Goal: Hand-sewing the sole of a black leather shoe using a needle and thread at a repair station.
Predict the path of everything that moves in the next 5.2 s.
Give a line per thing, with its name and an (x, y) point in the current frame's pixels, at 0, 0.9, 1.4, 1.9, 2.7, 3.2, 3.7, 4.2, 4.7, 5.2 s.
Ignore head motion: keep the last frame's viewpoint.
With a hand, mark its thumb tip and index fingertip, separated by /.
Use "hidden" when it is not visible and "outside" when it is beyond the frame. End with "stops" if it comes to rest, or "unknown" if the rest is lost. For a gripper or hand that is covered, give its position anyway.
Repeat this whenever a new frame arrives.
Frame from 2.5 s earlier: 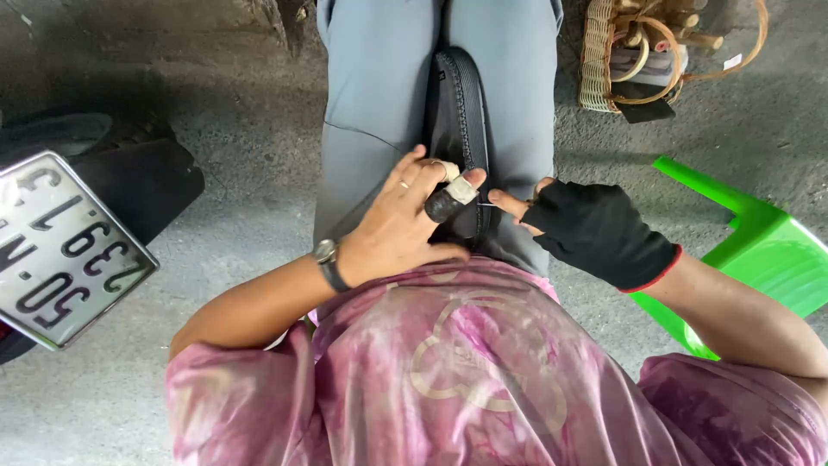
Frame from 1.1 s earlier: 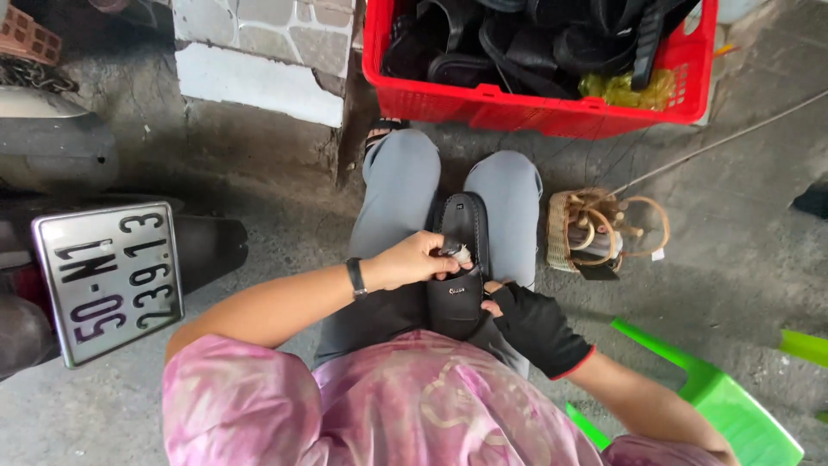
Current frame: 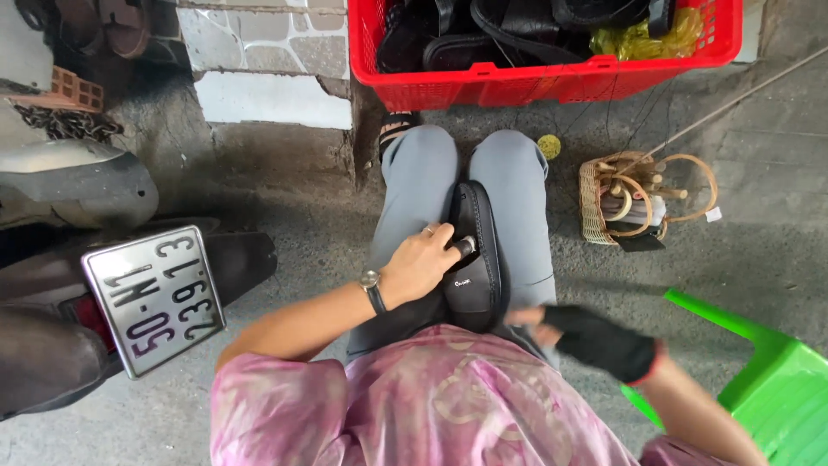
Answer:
black leather slide sandal: (474, 255) (472, 246) (471, 238) (469, 240) (477, 239) (474, 249) stops
wooden-handled sewing awl: hidden hidden hidden (518, 271) hidden hidden (525, 276) (527, 290) (530, 304) (533, 318)
black sewing thread: (406, 219) (406, 219) (406, 219) (406, 219) (406, 219) hidden hidden hidden (522, 276) (528, 280)
left hand: (443, 245)/(440, 259) (285, 186)/(293, 167) (459, 257)/(470, 281) (445, 221)/(417, 177) (493, 318)/(491, 249) (469, 262)/(477, 258) (474, 271)/(478, 263) (474, 270)/(476, 263) (456, 265)/(457, 266) (447, 258)/(441, 267)
right hand: (541, 335)/(507, 312) (695, 240)/(705, 229) (501, 276)/(478, 264) (518, 292)/(496, 270) (508, 294)/(496, 273) (503, 297)/(502, 269) (505, 295)/(507, 272) (501, 291)/(509, 273) (551, 306)/(546, 279) (506, 321)/(513, 319)

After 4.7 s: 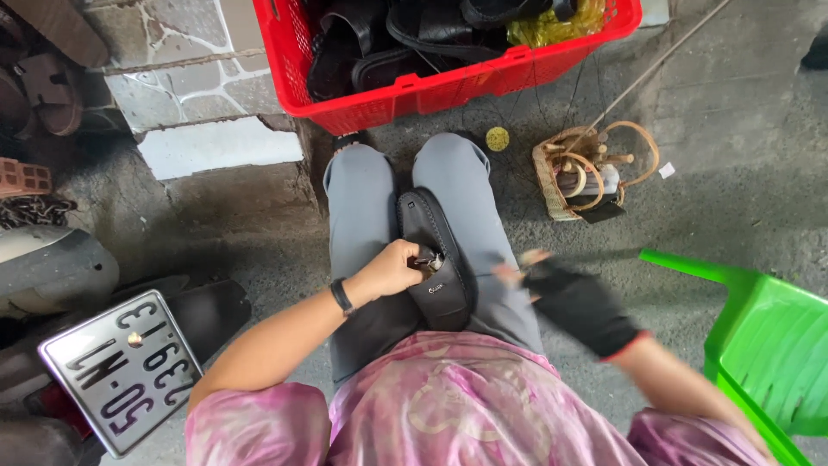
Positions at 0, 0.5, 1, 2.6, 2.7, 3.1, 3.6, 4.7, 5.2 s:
black leather slide sandal: (437, 259) (440, 260) (433, 254) (433, 254) (433, 254) (433, 252) (426, 249) (430, 241) (433, 241)
wooden-handled sewing awl: (499, 300) (504, 313) (534, 299) hidden hidden (480, 279) hidden (487, 266) (475, 265)
black sewing thread: (484, 274) (492, 277) (486, 279) (483, 282) (481, 271) (441, 258) (389, 240) (368, 240) (368, 240)
left hand: (424, 275)/(425, 275) (412, 271)/(408, 281) (404, 262)/(399, 266) (371, 248)/(368, 248) (279, 217)/(281, 222) (394, 275)/(370, 283) (359, 192)/(377, 218) (454, 307)/(430, 253) (464, 297)/(439, 243)
right hand: (517, 299)/(508, 272) (479, 321)/(485, 318) (508, 296)/(511, 278) (522, 292)/(524, 273) (618, 283)/(621, 235) (479, 279)/(456, 262) (472, 261)/(436, 259) (505, 276)/(462, 267) (486, 298)/(455, 270)

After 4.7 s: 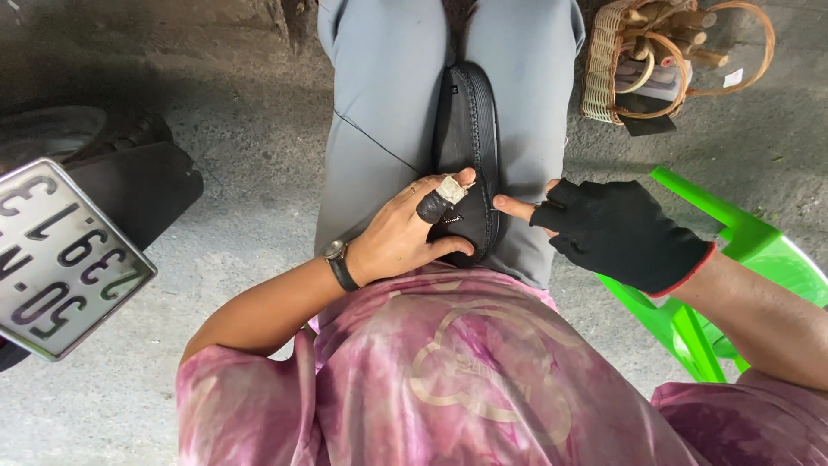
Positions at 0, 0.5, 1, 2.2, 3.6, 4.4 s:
black leather slide sandal: (466, 158) (465, 154) (466, 168) (468, 178) (444, 188) (431, 188)
wooden-handled sewing awl: (533, 207) (512, 196) hidden (512, 266) (616, 140) (616, 212)
left hand: (478, 250)/(467, 181) (495, 244)/(483, 170) (454, 196)/(462, 192) (425, 165)/(412, 181) (370, 167)/(383, 173) (442, 240)/(432, 166)
right hand: (550, 223)/(501, 203) (514, 238)/(487, 200) (503, 224)/(502, 205) (502, 273)/(486, 256) (607, 157)/(627, 120) (597, 222)/(624, 186)

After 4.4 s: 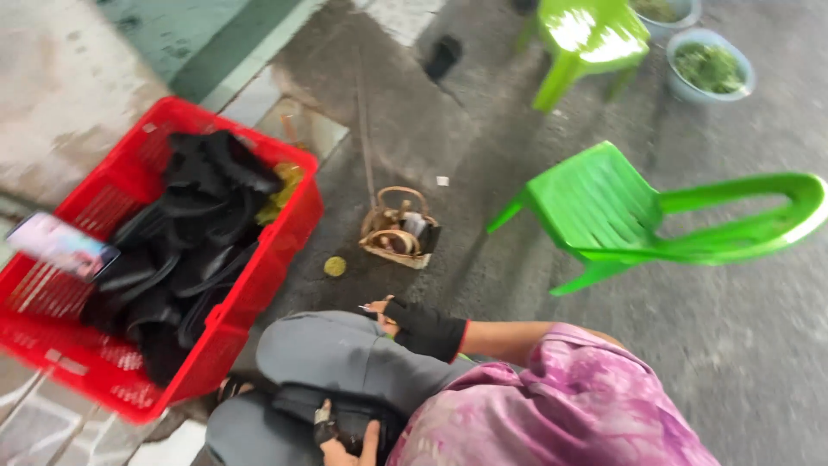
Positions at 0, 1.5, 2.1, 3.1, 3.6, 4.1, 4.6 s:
black leather slide sandal: (336, 416) (341, 413) (312, 418) (314, 406) (308, 406) (295, 414) (314, 408)
wooden-handled sewing awl: (383, 316) (381, 374) (374, 375) (359, 383) (359, 386) (352, 383) hidden
black sewing thread: (268, 465) (268, 465) (268, 465) (268, 465) (268, 465) outside (357, 372)
left hand: (377, 426)/(327, 406) (245, 414)/(266, 424) (367, 427)/(305, 404) (386, 418)/(330, 407) (375, 419)/(327, 409) (328, 420)/(329, 416) (351, 413)/(341, 411)
right hand: (385, 328)/(367, 309) (376, 391)/(370, 395) (371, 391)/(365, 389) (366, 375)/(342, 401) (375, 395)/(344, 398) (363, 395)/(343, 394) (402, 341)/(367, 348)

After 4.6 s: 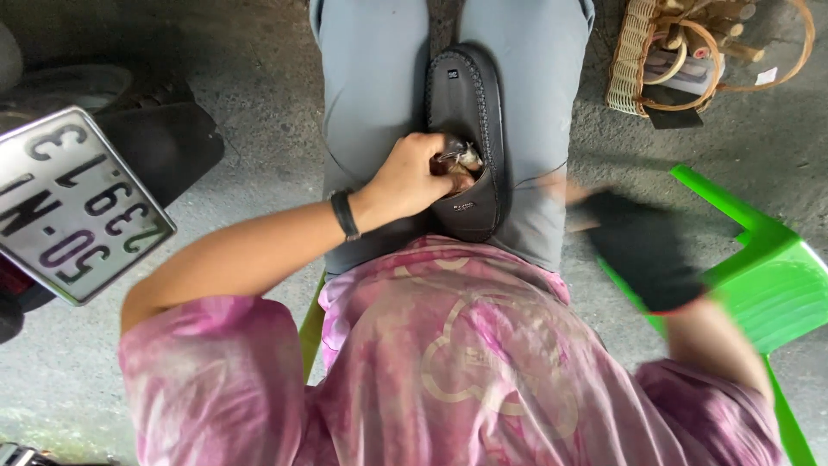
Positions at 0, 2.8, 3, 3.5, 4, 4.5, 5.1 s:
black leather slide sandal: (467, 142) (470, 141) (474, 165) (481, 139) stops
wooden-handled sewing awl: hidden (478, 199) (484, 194) (509, 192) (539, 191) (546, 185) (537, 179)
black sewing thread: (533, 177) hidden hidden hidden (378, 99) stops
left hand: (471, 184)/(467, 168) (403, 141)/(406, 172) (424, 133)/(408, 169) (372, 140)/(376, 63) (502, 232)/(488, 167) (502, 233)/(493, 160) (472, 210)/(446, 164)
right hand: (593, 221)/(569, 173) (489, 212)/(480, 202) (484, 207)/(475, 199) (574, 221)/(572, 199) (545, 201)/(512, 180) (561, 198)/(515, 180) (528, 201)/(517, 186)

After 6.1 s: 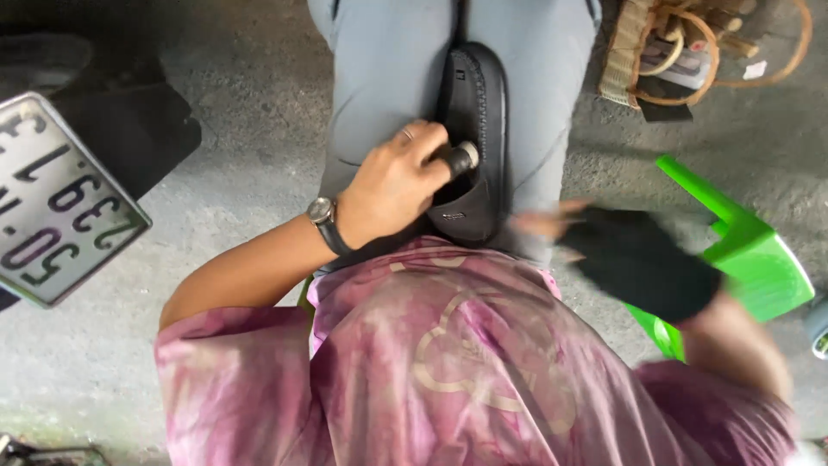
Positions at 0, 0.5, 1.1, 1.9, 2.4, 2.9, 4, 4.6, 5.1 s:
black leather slide sandal: (471, 142) (472, 143) (473, 142) (470, 143) (472, 156) (476, 145) (475, 149) (479, 159) (480, 160)
wooden-handled sewing awl: (547, 221) (573, 255) (524, 217) hidden hidden (530, 202) hidden hidden hidden
black sewing thread: (344, 162) (549, 161) (553, 160) hidden hidden (385, 114) (385, 114) (351, 151) (541, 191)
left hand: (446, 161)/(444, 160) (428, 181)/(417, 191) (428, 180)/(420, 197) (419, 177)/(402, 183) (428, 87)/(408, 141) (493, 246)/(475, 173) (496, 239)/(483, 163) (485, 201)/(483, 188) (460, 183)/(456, 198)
right hand: (569, 254)/(529, 227) (539, 265)/(537, 263) (504, 211)/(508, 212) (525, 203)/(503, 178) (520, 191)/(486, 176) (533, 214)/(501, 192) (514, 218)/(501, 186) (521, 220)/(511, 188) (605, 248)/(588, 218)

